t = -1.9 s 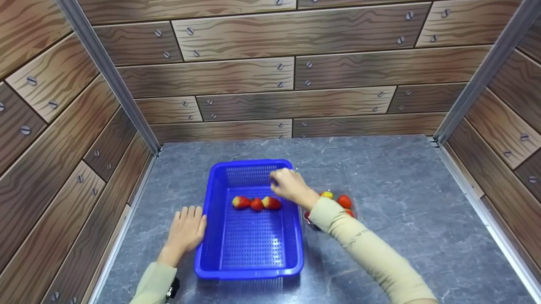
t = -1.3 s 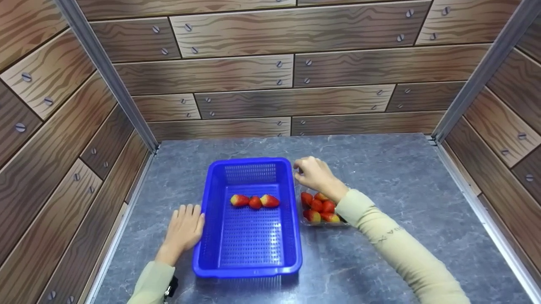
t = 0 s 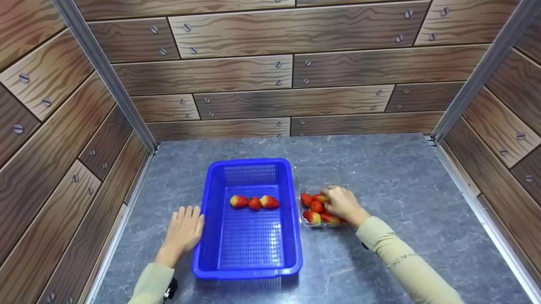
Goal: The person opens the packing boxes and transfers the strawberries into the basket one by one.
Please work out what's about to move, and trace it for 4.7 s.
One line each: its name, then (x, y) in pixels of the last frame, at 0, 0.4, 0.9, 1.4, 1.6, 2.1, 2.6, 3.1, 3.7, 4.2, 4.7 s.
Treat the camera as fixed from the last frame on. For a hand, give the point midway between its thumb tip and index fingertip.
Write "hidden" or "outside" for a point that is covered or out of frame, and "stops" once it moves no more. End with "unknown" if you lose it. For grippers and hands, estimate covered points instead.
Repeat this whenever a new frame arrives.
red strawberry with a yellow end: (320, 198) (320, 199) (319, 198) (320, 193) (318, 191) (311, 184) (297, 178) (276, 183) (247, 189) (235, 207) (240, 215)
right hand: (331, 202) (331, 202) (333, 204) (332, 199) (330, 198) (320, 190) (307, 184) (286, 188) (259, 194) (248, 209) (251, 217)

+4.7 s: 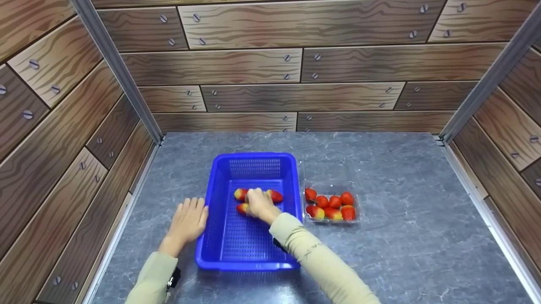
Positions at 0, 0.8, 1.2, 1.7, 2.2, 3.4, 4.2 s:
right hand: (254, 211) (254, 210) (258, 209) (261, 193) (284, 173) (318, 196) (319, 203)

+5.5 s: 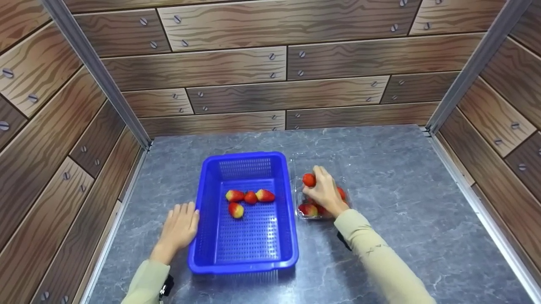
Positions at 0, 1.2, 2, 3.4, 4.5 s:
small red strawberry: (309, 180) (268, 182) (255, 203) (250, 212) (249, 212)
right hand: (317, 185) (277, 189) (265, 208) (261, 216) (267, 204)

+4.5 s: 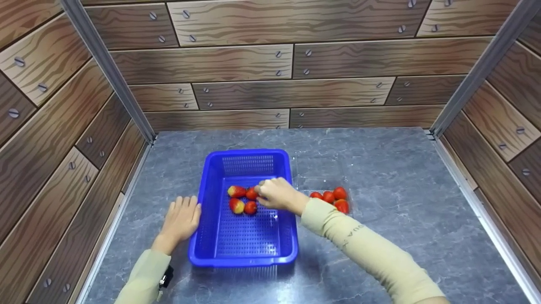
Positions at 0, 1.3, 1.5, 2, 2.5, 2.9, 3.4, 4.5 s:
small red strawberry: (316, 196) (316, 196) (316, 196) (316, 196) (315, 197) (314, 194) (321, 190) (312, 171)
right hand: (269, 200) (326, 182) (329, 189) (324, 198) (321, 201) (319, 199) (323, 195) (314, 177)

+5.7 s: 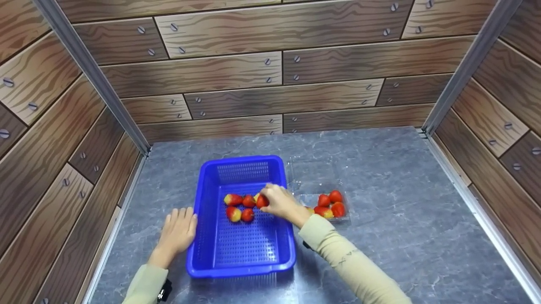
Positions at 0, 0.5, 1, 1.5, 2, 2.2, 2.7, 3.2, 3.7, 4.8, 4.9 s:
small red strawberry: (262, 202) (262, 212) (261, 215) hidden hidden hidden hidden (269, 218) stops
right hand: (270, 207) (272, 213) (272, 217) (273, 217) (273, 217) (273, 217) (271, 217) (274, 195) (296, 182) (314, 217) (315, 216)

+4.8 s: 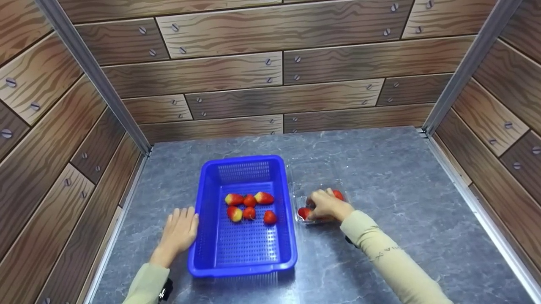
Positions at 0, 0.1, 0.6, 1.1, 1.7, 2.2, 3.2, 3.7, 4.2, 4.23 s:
red strawberry with a yellow end: (305, 213) (305, 213) (305, 208) (305, 208) (305, 207) (306, 207) (310, 198) (299, 188) (266, 191) (264, 191)
right hand: (315, 216) (315, 216) (315, 213) (313, 212) (313, 211) (314, 211) (317, 202) (303, 193) (273, 195) (271, 196)

